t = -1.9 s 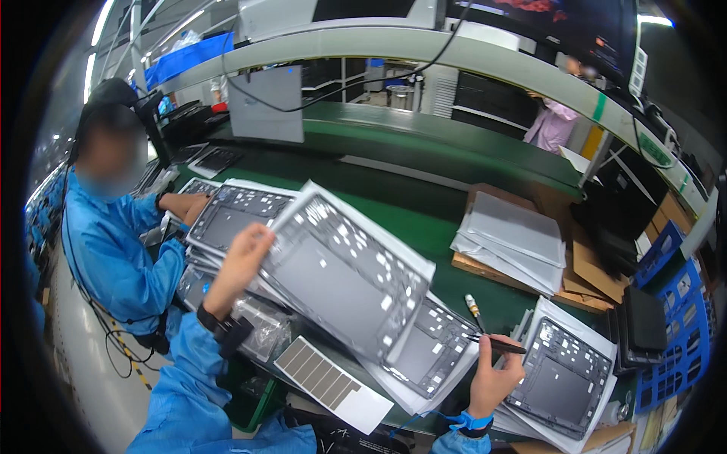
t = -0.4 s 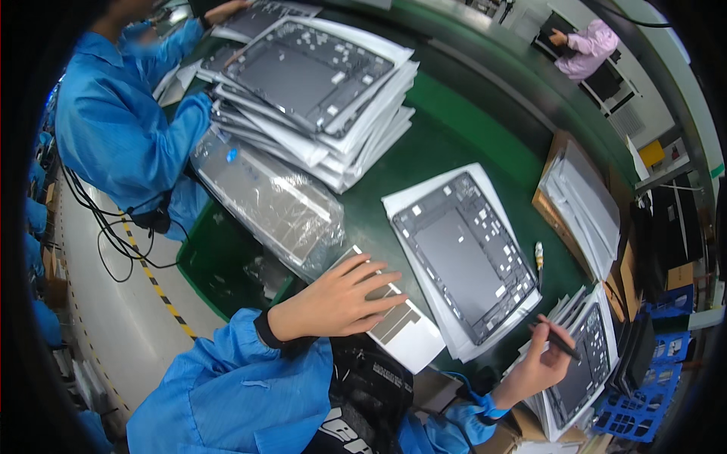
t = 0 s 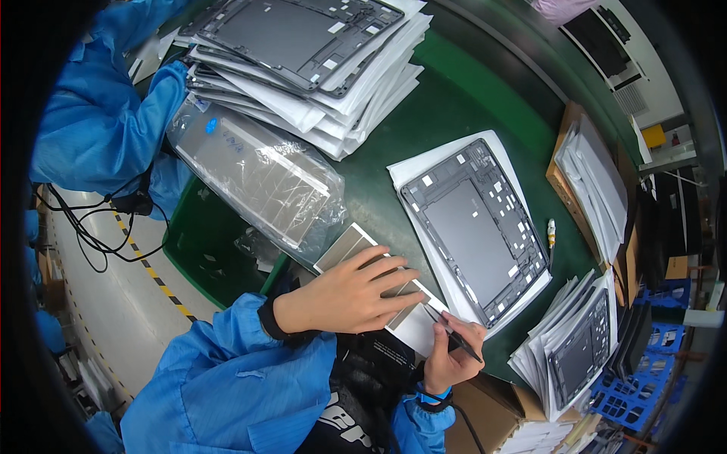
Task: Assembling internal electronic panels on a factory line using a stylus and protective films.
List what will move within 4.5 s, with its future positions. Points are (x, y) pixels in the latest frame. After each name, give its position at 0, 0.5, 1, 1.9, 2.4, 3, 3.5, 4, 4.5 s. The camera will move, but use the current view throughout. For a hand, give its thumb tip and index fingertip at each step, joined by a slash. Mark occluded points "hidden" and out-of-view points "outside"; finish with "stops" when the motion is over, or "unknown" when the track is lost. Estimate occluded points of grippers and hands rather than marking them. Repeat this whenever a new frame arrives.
black tweezers: (457, 337) (459, 327) (456, 339) (544, 314) (553, 314) (543, 308) (540, 305) (540, 306) (519, 360)
white sheet of adhesive strips: (384, 289) (381, 289) (382, 289) (401, 307) stops
left hand: (391, 315)/(420, 295) (391, 315)/(422, 296) (391, 313)/(423, 296) (450, 328)/(482, 320) (462, 312)/(464, 302) (483, 293)/(505, 276) (483, 292)/(504, 277) (488, 297)/(513, 283) (495, 281)/(519, 270)
right hand: (433, 321)/(449, 323) (442, 317)/(451, 316) (434, 329)/(451, 328) (534, 304)/(541, 306) (545, 302)/(549, 306) (534, 297)/(540, 301) (530, 295)/(537, 300) (528, 297)/(535, 300) (509, 344)/(517, 348)

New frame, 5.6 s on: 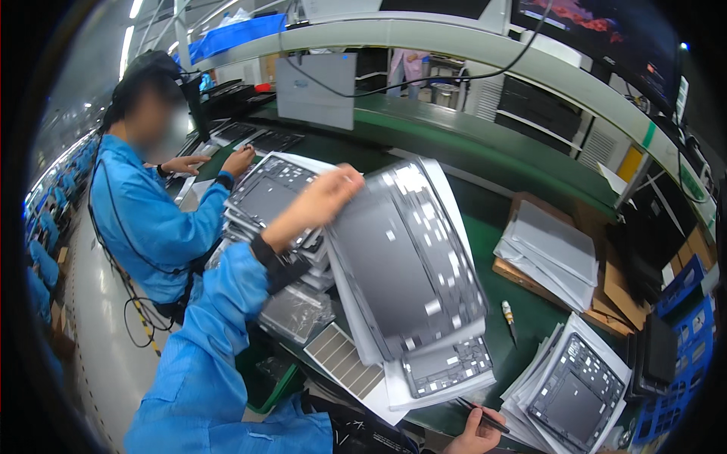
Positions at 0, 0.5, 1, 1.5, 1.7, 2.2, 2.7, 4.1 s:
grey tablet panel on white liner: (403, 259) (288, 188) (286, 196) stops
grey tablet panel on white liner: (445, 365) (445, 365) (445, 365) (409, 327) (405, 318) (409, 326) stops
black tweezers: (485, 417) (482, 414) (483, 413) (485, 358) (495, 350) (428, 408) (417, 409) (427, 412)
left hand: (359, 182)/(357, 189) (237, 168)/(241, 175) (266, 193)/(272, 179) (374, 364)/(382, 351) (371, 362)/(377, 346) (357, 409)/(374, 386) stops
right hand: (476, 408)/(478, 409) (474, 407)/(477, 406) (475, 406)/(480, 405) (481, 352)/(481, 350) (490, 348)/(492, 345) (411, 402)/(427, 403) (399, 404)/(415, 401) (412, 406)/(425, 406)

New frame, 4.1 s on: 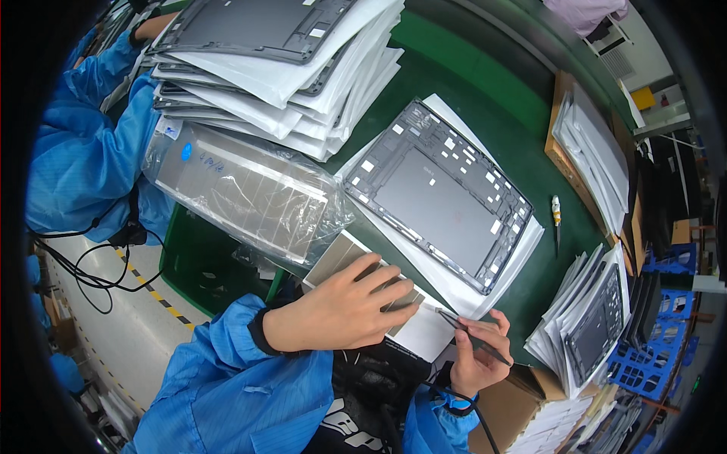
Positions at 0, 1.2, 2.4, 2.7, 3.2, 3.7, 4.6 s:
black tweezers: (474, 336) (553, 219) (550, 219) (552, 220) (560, 221) (569, 232) (513, 238)
left hand: (385, 331)/(411, 305) (494, 209)/(504, 201) (499, 211)/(511, 202) (500, 214)/(510, 206) (495, 212)/(511, 207) (493, 212)/(516, 207) (374, 151)/(358, 144)
right hand: (454, 327)/(471, 329) (538, 214)/(546, 216) (535, 215)/(543, 214) (535, 216)/(543, 215) (547, 214)/(553, 218) (562, 223)/(566, 227) (505, 244)/(511, 254)

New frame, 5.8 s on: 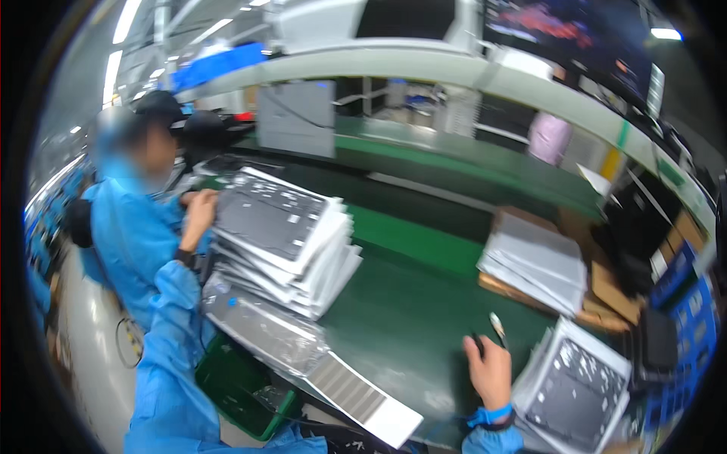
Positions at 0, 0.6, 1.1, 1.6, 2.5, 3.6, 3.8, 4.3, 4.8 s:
black tweezers: (477, 343) (465, 338) (495, 329) (461, 273) hidden (574, 375) (536, 350) (506, 327) (544, 399)
white sheet of adhesive strips: (361, 400) (361, 400) (378, 397) (401, 394) (381, 416) (386, 415) (386, 409) (382, 386) (389, 393)
stack of tablet panels with white liners: (575, 392) (575, 392) (575, 392) (575, 392) (575, 392) (511, 354) (460, 331) (423, 308) (420, 305)
small yellow and white screwdriver: (498, 327) (498, 327) (496, 319) (451, 270) (439, 269) (439, 269) hidden hidden hidden
left hand: (208, 197)/(211, 194) (223, 207)/(222, 193) (369, 438)/(387, 409) (393, 430)/(416, 405) (372, 427)/(396, 424) (380, 436)/(409, 420) (386, 439)/(406, 411) (391, 407)/(401, 380) (388, 416)/(407, 395)
right hand: (466, 338)/(473, 349) (458, 335)/(464, 345) (491, 332)/(505, 332) (459, 279)/(465, 273) (619, 430)/(613, 441) (566, 373)/(558, 380) (524, 350)/(521, 367) (491, 326)/(496, 344) (564, 376)/(532, 384)

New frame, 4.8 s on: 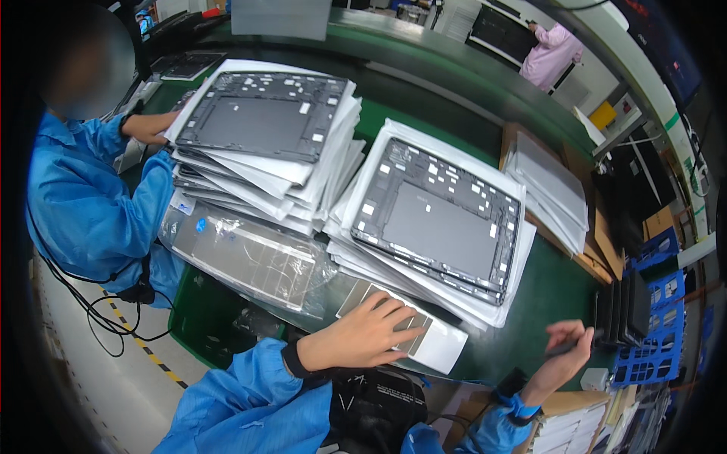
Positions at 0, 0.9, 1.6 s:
black tweezers: (565, 346) (454, 369) (445, 373)
right hand: (586, 327)/(554, 329) (433, 368)/(447, 360) (429, 367)/(441, 366)

